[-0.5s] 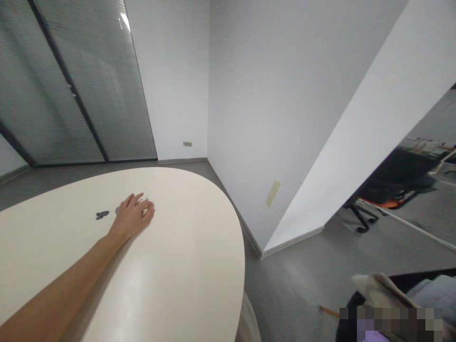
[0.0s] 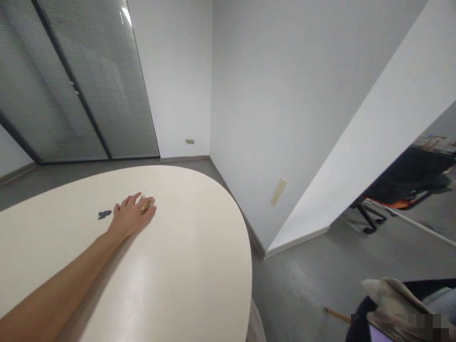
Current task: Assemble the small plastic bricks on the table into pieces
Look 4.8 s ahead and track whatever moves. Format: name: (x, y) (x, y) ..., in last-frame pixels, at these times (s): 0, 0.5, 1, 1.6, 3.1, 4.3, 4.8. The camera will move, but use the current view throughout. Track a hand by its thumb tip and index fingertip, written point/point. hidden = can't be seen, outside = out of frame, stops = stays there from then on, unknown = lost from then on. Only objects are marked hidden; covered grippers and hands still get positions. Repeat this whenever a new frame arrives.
pile of small tan, gray and white plastic bricks: (142, 207) (140, 209) (139, 212) (134, 223) (110, 239) (43, 242) (46, 240)
left hand: (153, 207)/(152, 199) (142, 212)/(147, 201) (133, 217)/(141, 206) (140, 218)/(145, 203) (105, 227)/(110, 215) (67, 234)/(67, 230) (71, 229)/(60, 231)

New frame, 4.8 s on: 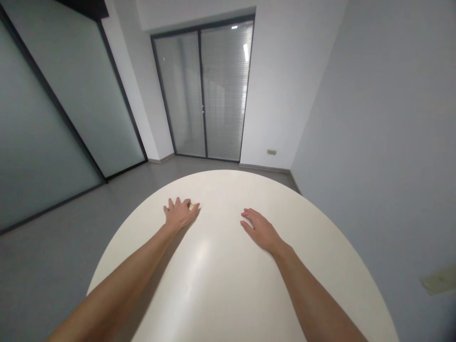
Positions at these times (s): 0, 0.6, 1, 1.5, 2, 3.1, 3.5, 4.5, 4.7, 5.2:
pile of small tan, gray and white plastic bricks: (190, 206) (182, 202) (177, 210) stops
left hand: (198, 204)/(191, 202) (190, 202)/(190, 200) (232, 221)/(232, 212) (231, 227)/(232, 214) unknown

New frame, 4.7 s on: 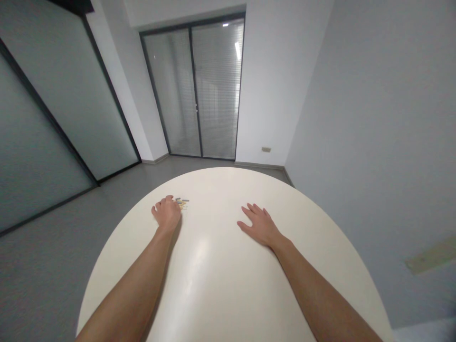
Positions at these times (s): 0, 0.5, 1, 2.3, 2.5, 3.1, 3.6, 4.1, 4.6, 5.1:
small tan plastic brick piece: hidden hidden (227, 211) (235, 214) stops
left hand: (174, 202)/(173, 198) (217, 206)/(219, 197) (229, 216)/(232, 204) (230, 219)/(236, 203) (231, 217)/(236, 203) (232, 215)/(233, 208) stops
right hand: (239, 223)/(243, 208) (239, 223)/(243, 208) (240, 219)/(238, 211) stops

